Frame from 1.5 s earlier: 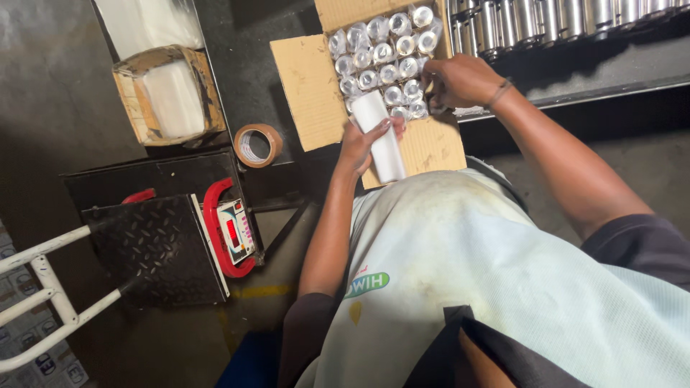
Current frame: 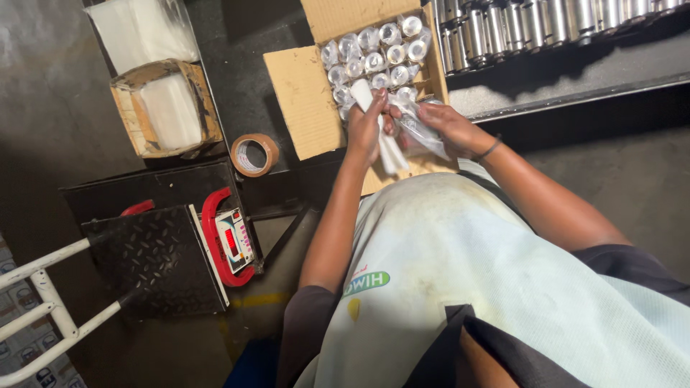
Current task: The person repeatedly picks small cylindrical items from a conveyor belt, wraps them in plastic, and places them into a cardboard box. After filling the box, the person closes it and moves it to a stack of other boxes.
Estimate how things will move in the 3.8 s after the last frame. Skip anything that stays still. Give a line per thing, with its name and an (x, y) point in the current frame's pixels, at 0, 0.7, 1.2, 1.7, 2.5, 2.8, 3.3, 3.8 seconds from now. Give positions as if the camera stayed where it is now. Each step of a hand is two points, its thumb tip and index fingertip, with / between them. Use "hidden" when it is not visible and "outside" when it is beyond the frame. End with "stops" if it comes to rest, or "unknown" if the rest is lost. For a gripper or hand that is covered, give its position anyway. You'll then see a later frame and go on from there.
cardboard box with flaps: (379, 84) (379, 84) (379, 84) (379, 84) (379, 84) (386, 81) (388, 101) (360, 129)
bundle of white plastic bags: (377, 127) (374, 137) (407, 113) (371, 101) (366, 144) (349, 170) (361, 144) (283, 129)
plastic-wrapped metal cylinder: (420, 129) (425, 96) (429, 103) (433, 110) (433, 110) (433, 110) hidden hidden
shiny metal cylinder: hidden hidden hidden hidden (421, 73) (415, 86) (415, 86) hidden
left hand: (389, 95)/(394, 102) (385, 116)/(387, 106) (414, 104)/(402, 104) (384, 92)/(376, 101) (369, 106)/(374, 115) (362, 166)/(357, 165) (373, 132)/(373, 143) (329, 141)/(269, 113)
right hand: (417, 116)/(407, 104) (411, 111)/(412, 88) (420, 118)/(418, 84) unknown

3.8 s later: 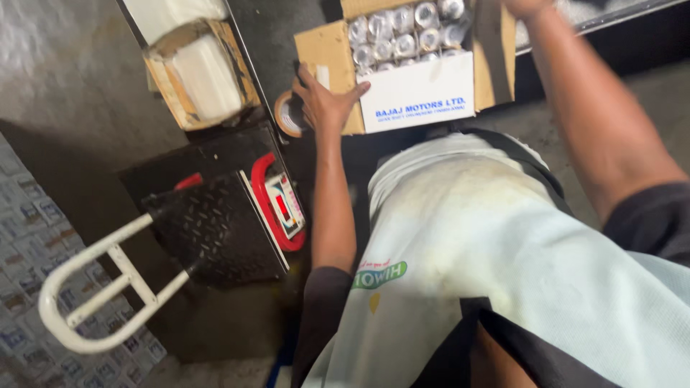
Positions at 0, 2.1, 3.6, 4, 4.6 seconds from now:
cardboard box with flaps: (410, 63) hidden hidden hidden (414, 99)
bundle of white plastic bags: (321, 78) hidden hidden hidden (380, 111)
brown tape roll: (290, 113) hidden hidden hidden (436, 77)

